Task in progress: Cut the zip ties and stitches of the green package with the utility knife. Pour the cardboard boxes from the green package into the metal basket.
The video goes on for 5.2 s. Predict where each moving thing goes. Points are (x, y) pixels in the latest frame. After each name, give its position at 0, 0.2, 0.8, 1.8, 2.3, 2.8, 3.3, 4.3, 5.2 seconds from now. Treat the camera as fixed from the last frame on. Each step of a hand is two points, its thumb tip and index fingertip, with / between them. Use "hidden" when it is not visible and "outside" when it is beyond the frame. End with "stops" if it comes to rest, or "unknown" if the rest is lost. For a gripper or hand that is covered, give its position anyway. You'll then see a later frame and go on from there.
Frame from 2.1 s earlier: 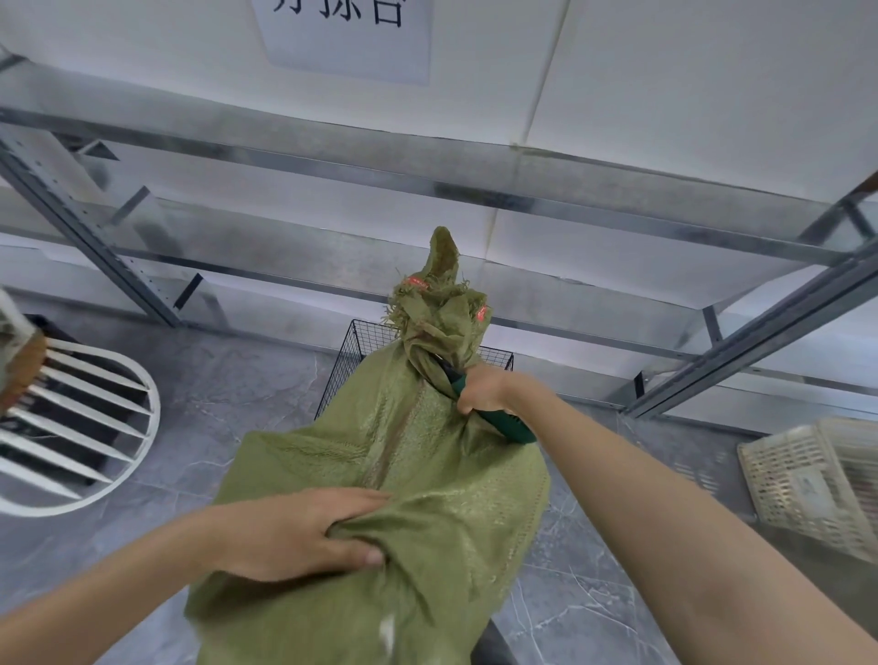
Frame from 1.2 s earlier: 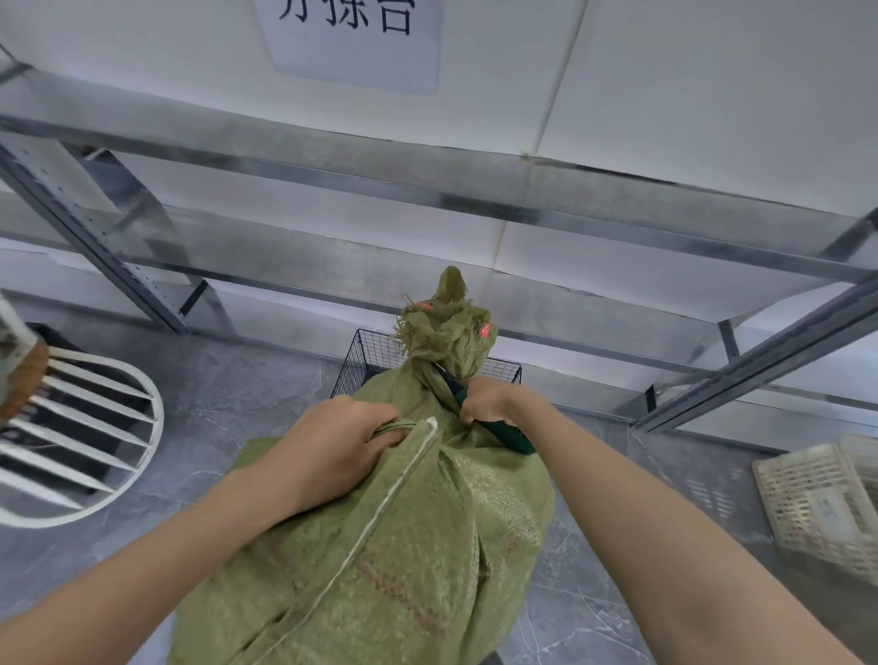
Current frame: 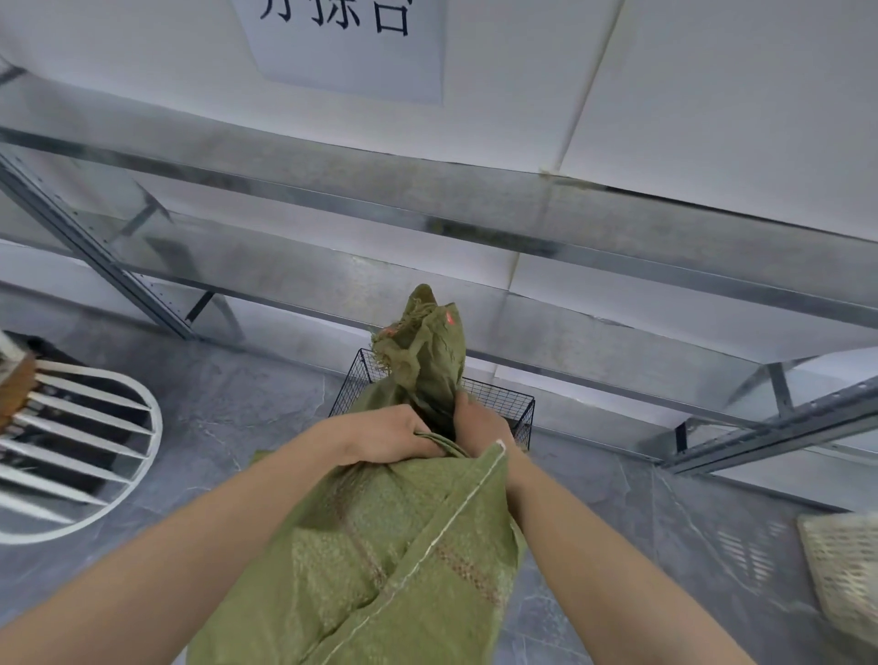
green woven sack: (384, 528) (387, 530) (400, 530) (368, 550) (390, 525) (408, 482) (438, 446) (460, 411) (440, 427)
green utility knife: (531, 461) (539, 455) (528, 525) (472, 548) (503, 480) (516, 423) (539, 390) (627, 328) (574, 327)
left hand: (451, 450)/(431, 469) (452, 460)/(442, 477) (453, 471)/(439, 490) (418, 510)/(400, 512) (425, 435)/(411, 451) (427, 397)/(430, 386) (396, 498)/(394, 488) (359, 356)/(359, 360) (375, 305)/(383, 309)
right hand: (458, 430)/(460, 403) (480, 424)/(471, 403) (471, 467)/(451, 489) (428, 533)/(442, 541) (478, 454)/(485, 461) (499, 396)/(505, 398) (527, 361)/(536, 362) (611, 322)/(609, 316) (552, 330)/(550, 337)

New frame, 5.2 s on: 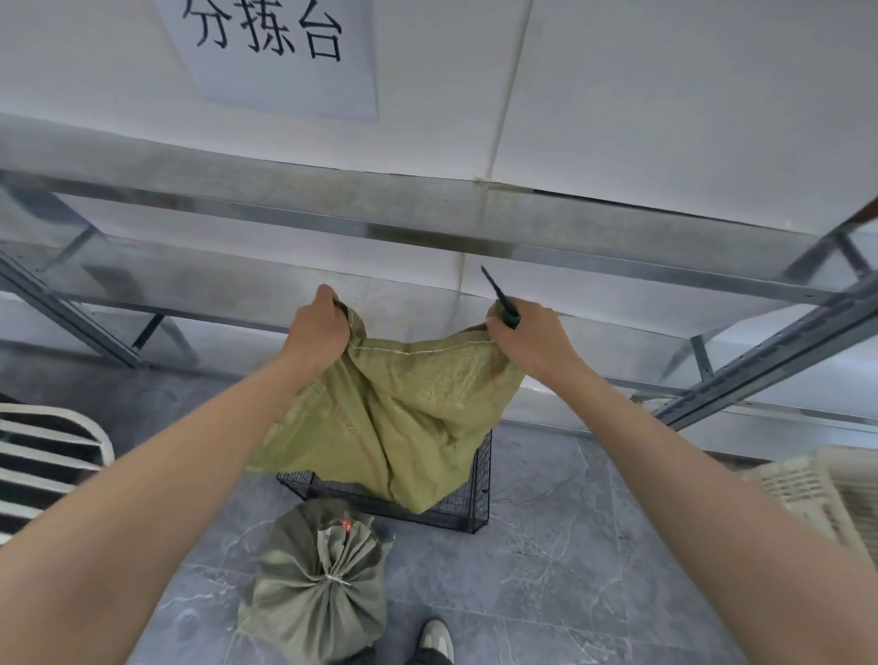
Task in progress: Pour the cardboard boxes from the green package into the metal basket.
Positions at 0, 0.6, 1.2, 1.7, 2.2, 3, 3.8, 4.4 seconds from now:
green woven sack: (398, 411) (357, 419) (339, 432) (369, 392) (376, 399) (364, 382) (365, 365) (345, 306)
green utility knife: (506, 311) (540, 322) (534, 367) (534, 311) (524, 337) (492, 324) (505, 281) (546, 169)
left hand: (329, 306)/(337, 310) (339, 359)/(326, 356) (256, 390)/(240, 388) (289, 294)/(282, 314) (290, 294)/(281, 314) (276, 247)/(270, 278) (259, 229)/(262, 249) (173, 111)/(196, 138)
right hand: (488, 315)/(487, 322) (536, 350)/(530, 336) (530, 354)/(539, 338) (532, 293)/(535, 280) (516, 317)/(515, 306) (480, 309)/(472, 308) (491, 268)/(482, 265) (535, 157)/(518, 147)

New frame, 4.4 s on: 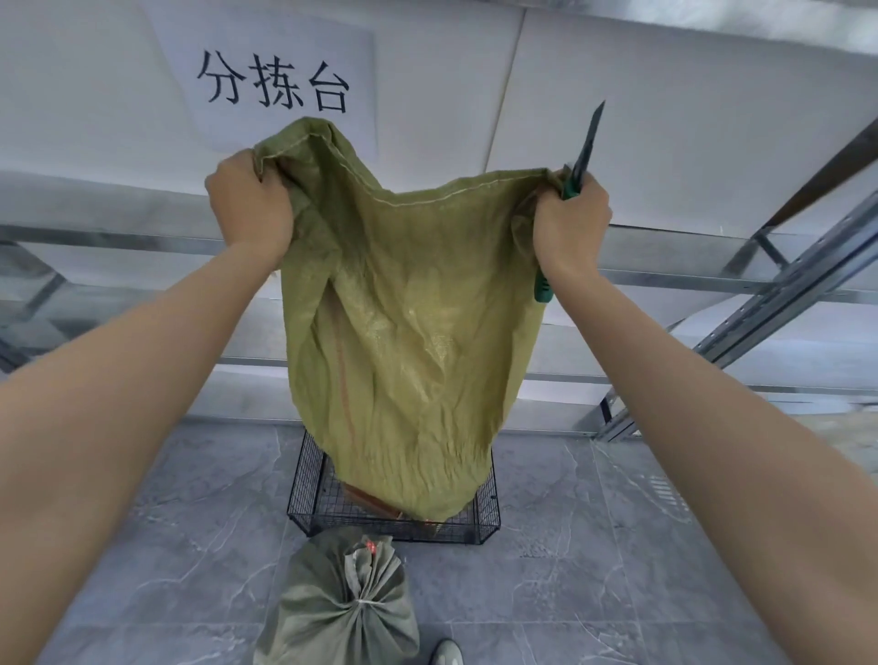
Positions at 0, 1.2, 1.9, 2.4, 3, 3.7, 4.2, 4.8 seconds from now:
green woven sack: (405, 322) (414, 336) (411, 317) (408, 259) (407, 333) (398, 319) (381, 346) (367, 375)
green utility knife: (568, 199) (536, 189) (546, 132) outside (558, 165) (624, 151) (578, 183) (482, 282)
left hand: (244, 166)/(266, 188) (321, 156)/(316, 173) (339, 97)/(341, 117) outside (317, 132)/(310, 148) (234, 127)/(239, 137) (276, 184)/(267, 192) (335, 196)/(347, 192)
right hand: (558, 190)/(546, 184) (525, 187)/(509, 178) (531, 116)/(520, 102) outside (540, 149)/(532, 149) (606, 173)/(606, 177) (554, 192)/(559, 209) (362, 214)/(402, 228)

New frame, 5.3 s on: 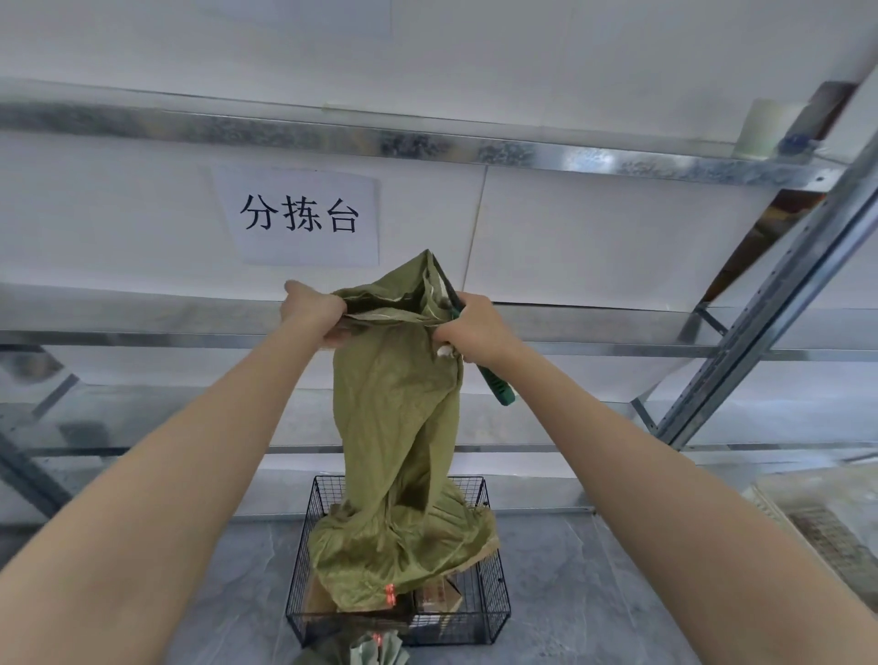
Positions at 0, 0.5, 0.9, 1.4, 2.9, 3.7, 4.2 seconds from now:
green woven sack: (395, 439) (431, 457) (442, 478) (412, 493) (394, 427) (426, 429) (438, 450)
green utility knife: (476, 343) (559, 338) (621, 326) (615, 342) (573, 304) (616, 318) (606, 320)
left hand: (337, 312)/(315, 300) (321, 299)/(321, 309) (334, 280)/(380, 291) (311, 287)/(328, 288) (376, 269)/(352, 277) (345, 279)/(351, 269) (388, 333)/(396, 325)
right hand: (440, 336)/(435, 325) (518, 343)/(511, 328) (558, 305)/(579, 302) (566, 315)/(549, 315) (511, 293)/(524, 286) (574, 298)/(579, 296) (579, 290)/(569, 279)

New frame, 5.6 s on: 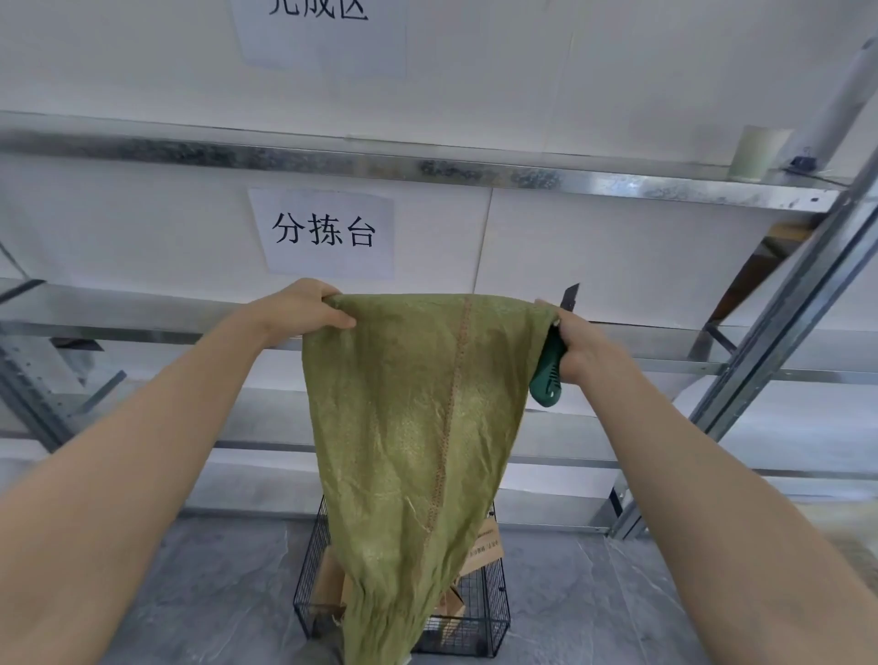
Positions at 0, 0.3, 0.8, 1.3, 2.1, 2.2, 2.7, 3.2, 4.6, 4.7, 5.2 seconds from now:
green woven sack: (412, 446) (406, 441) (397, 430) (409, 431) (431, 445) (436, 445) (412, 445) (449, 452) (441, 440) (440, 439) (431, 438)
left hand: (354, 325)/(356, 327) (353, 309)/(344, 321) (321, 284)/(335, 275) (326, 295)/(334, 301) (341, 313)/(347, 302) (339, 306)/(338, 303) (320, 289)/(330, 280) (343, 318)/(338, 319) (339, 345)/(339, 342) (343, 329)/(341, 335) (355, 325)/(327, 294)
right hand: (526, 302)/(527, 317) (512, 314)/(516, 313) (522, 333)/(510, 322) (519, 310)/(525, 316) (522, 317)/(528, 331) (530, 298)/(521, 320) (523, 322)/(532, 332) (542, 295)/(540, 318) (525, 336)/(521, 329) (523, 323)/(521, 325) (508, 326)/(518, 327)

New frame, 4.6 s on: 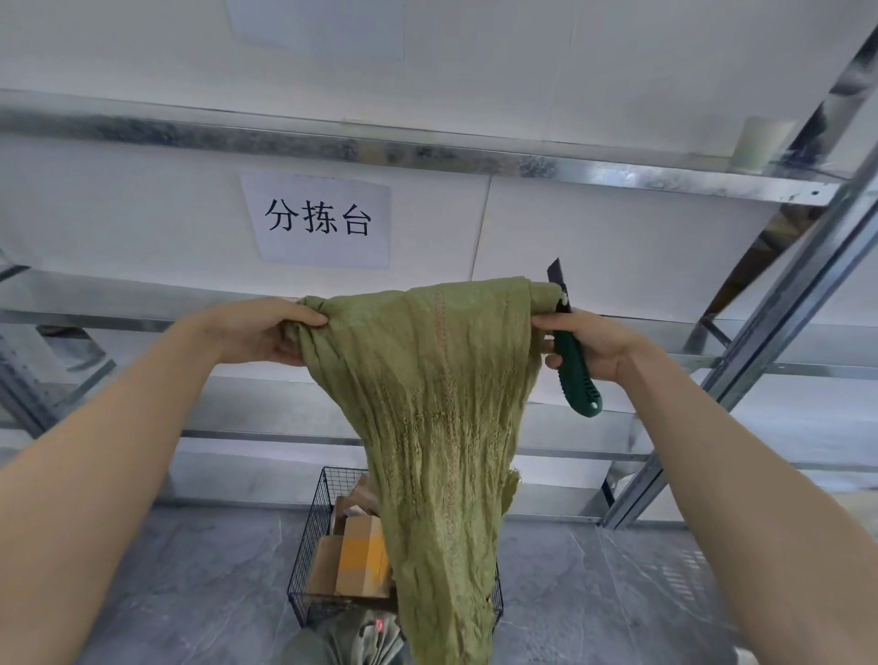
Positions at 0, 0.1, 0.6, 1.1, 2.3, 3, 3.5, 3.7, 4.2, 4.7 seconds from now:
green woven sack: (439, 432) (438, 431) (428, 430) (425, 429) (406, 427) (414, 406) (426, 408) (410, 395) (412, 396) (425, 376)
green utility knife: (568, 341) (562, 337) (546, 338) (545, 338) (554, 342) (558, 340) (565, 353) (564, 350) (555, 349) (559, 345)
left hand: (335, 335)/(334, 332) (338, 319)/(337, 325) (352, 314)/(322, 282) (323, 294)/(330, 287) (326, 292)/(330, 294) (362, 328)/(337, 261) (351, 341)/(357, 286) (343, 316)/(331, 313) (334, 290)/(312, 283) (367, 324)/(330, 256)
right hand: (525, 328)/(520, 320) (523, 314)/(520, 316) (507, 317)/(517, 318) (521, 306)/(531, 311) (518, 325)/(525, 321) (525, 315)/(525, 315) (535, 332)/(526, 319) (534, 329)/(524, 313) (506, 326)/(511, 330) (518, 309)/(522, 316)

